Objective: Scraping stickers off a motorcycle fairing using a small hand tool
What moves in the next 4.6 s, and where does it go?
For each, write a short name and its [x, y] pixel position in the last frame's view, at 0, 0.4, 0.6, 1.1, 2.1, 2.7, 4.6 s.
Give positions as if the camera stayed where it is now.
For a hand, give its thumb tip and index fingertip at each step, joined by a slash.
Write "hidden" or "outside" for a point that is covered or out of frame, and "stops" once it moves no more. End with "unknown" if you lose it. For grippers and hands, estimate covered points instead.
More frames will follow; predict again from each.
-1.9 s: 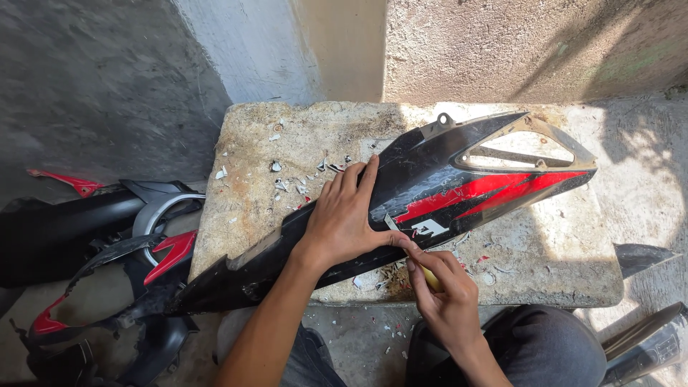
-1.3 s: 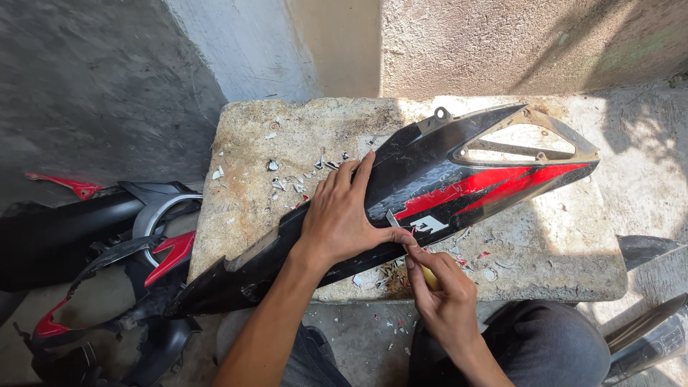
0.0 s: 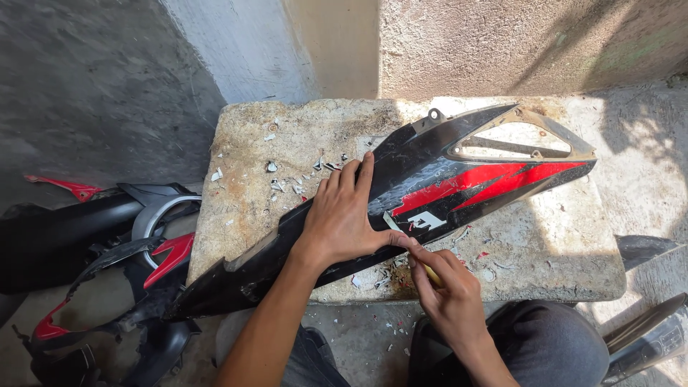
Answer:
yellow utility knife: [424, 263] [422, 263] [422, 265] [418, 266] [415, 263] [490, 228] [375, 336]
right hand: [415, 267]/[412, 248] [414, 266]/[411, 247] [413, 266]/[411, 251] [408, 266]/[410, 252] [406, 262]/[407, 249] [491, 245]/[491, 226] [365, 380]/[342, 323]

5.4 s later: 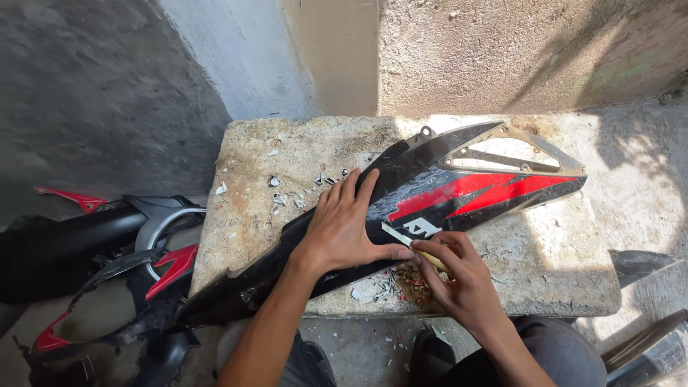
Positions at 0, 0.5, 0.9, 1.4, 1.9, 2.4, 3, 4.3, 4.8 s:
yellow utility knife: [429, 257] [428, 258] [428, 260] [429, 260] [429, 261] [437, 248] [415, 237] [404, 256] [410, 253]
left hand: [409, 261]/[370, 171] [407, 250]/[367, 171] [410, 248]/[365, 177] [412, 247]/[369, 177] [414, 248]/[370, 179] [403, 264]/[372, 176] [392, 269]/[377, 174] [356, 291]/[350, 185] [355, 287]/[351, 183]
right hand: [421, 264]/[416, 244] [418, 262]/[414, 248] [416, 261]/[413, 249] [416, 261]/[415, 249] [416, 260]/[418, 250] [416, 249]/[421, 237] [403, 240]/[403, 231] [407, 250]/[409, 236] [407, 246]/[408, 233]

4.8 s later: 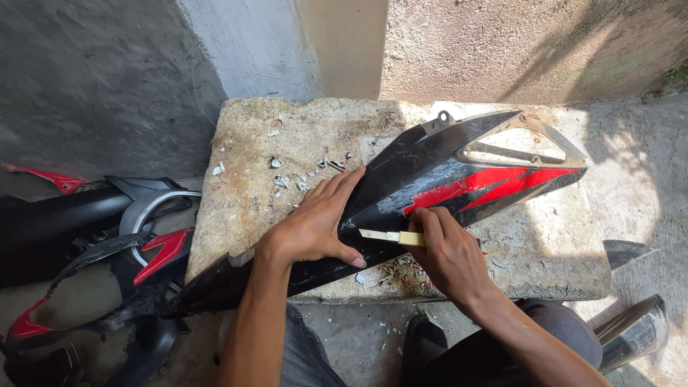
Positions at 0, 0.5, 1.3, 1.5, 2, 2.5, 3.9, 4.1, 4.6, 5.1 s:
yellow utility knife: [415, 239] [422, 238] [438, 235] [443, 233] [469, 263] [458, 248] [499, 241] stops
left hand: [362, 271]/[360, 167] [364, 271]/[360, 167] [365, 271]/[361, 167] [365, 271]/[361, 168] [376, 250]/[353, 168] [389, 244]/[360, 166] [402, 245]/[367, 168] stops
right hand: [413, 231]/[415, 218] [417, 225]/[418, 217] [427, 221]/[433, 218] [435, 222]/[446, 213] [469, 275]/[459, 261] [456, 264]/[454, 246] [433, 214]/[433, 218] [438, 214]/[438, 218] [432, 217]/[438, 211] [429, 216]/[435, 220]

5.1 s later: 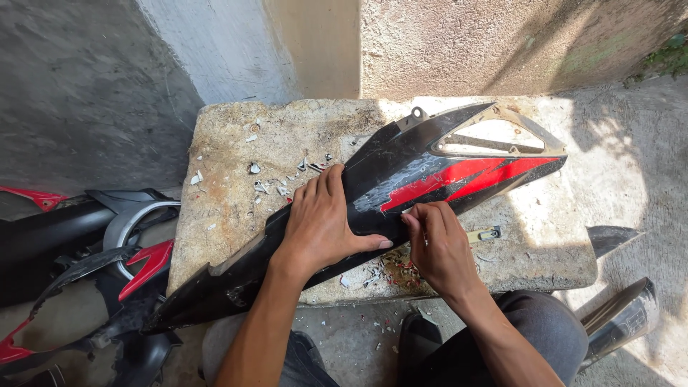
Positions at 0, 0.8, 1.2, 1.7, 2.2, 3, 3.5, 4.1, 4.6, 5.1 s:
black motorcycle fairing with red stripes: [361, 201] [361, 202] [359, 200] [361, 200] [361, 200] [362, 199] [362, 200] [364, 200] [370, 203] [375, 206]
left hand: [381, 243]/[341, 168] [382, 243]/[340, 168] [383, 241]/[339, 167] [383, 245]/[341, 169] [386, 243]/[341, 167] [386, 242]/[340, 167] [385, 243]/[341, 168] [387, 242]/[342, 166] [391, 244]/[408, 175] [421, 219]/[424, 217]
right hand: [404, 213]/[411, 217] [459, 198]/[458, 203] [410, 216]/[417, 204] [408, 216]/[411, 222] [420, 213]/[420, 221] [413, 220]/[416, 213] [417, 214]/[420, 215] [424, 210]/[424, 214] [468, 179]/[473, 157] [457, 179]/[462, 153]

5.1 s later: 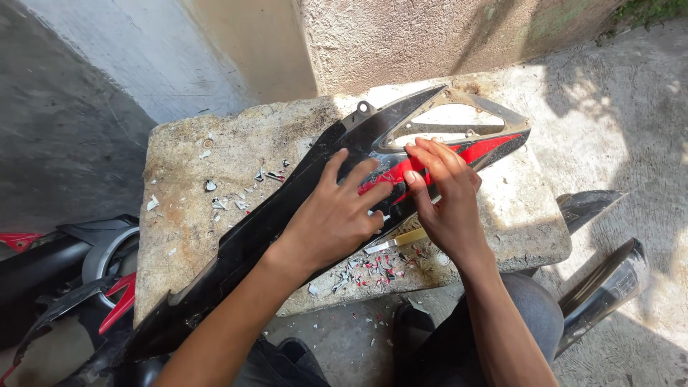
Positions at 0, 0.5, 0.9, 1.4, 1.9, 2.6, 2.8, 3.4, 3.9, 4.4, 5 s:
yellow utility knife: [410, 236] [410, 236] [410, 236] [410, 236] [410, 236] [410, 236] [410, 236] [403, 239] [432, 228] [406, 228] [407, 229]
left hand: [376, 217]/[378, 215] [381, 215]/[377, 209] [380, 210]/[374, 207] [378, 210]/[375, 207] [374, 219]/[377, 216] [320, 171]/[310, 140] [321, 175]/[301, 151] [362, 246]/[325, 155] [352, 226]/[321, 154] [389, 229]/[330, 148] [388, 221]/[334, 150]
right hand: [404, 173]/[406, 145] [408, 171]/[409, 143] [406, 168]/[408, 143] [406, 172]/[411, 145] [406, 174]/[411, 146] [407, 175]/[411, 146] [407, 180]/[417, 149] [416, 252]/[407, 232] [434, 230]/[429, 218] [396, 230]/[393, 212] [394, 227]/[391, 216]

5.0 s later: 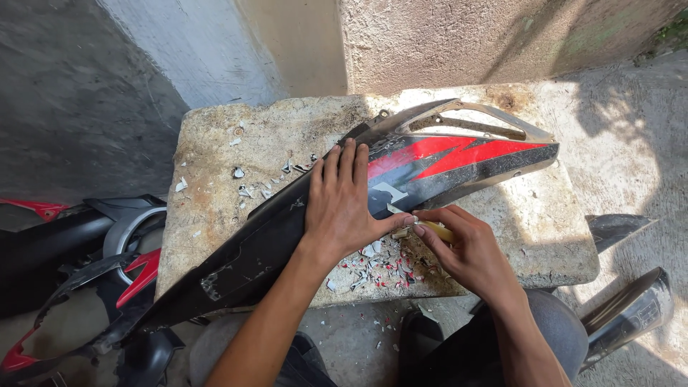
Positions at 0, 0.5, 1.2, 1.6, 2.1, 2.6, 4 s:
yellow utility knife: [435, 229] [436, 229] [431, 223] [439, 233] [472, 233] stops
left hand: [411, 221]/[362, 147] [412, 218]/[363, 148] [415, 225]/[364, 147] [389, 236]/[364, 148] [385, 234]/[364, 149] stops
right hand: [418, 227]/[415, 217] [419, 227]/[417, 220] [428, 224]/[423, 217] [432, 245]/[426, 232] [403, 220]/[400, 206] [404, 211]/[399, 207] [398, 211]/[400, 211]

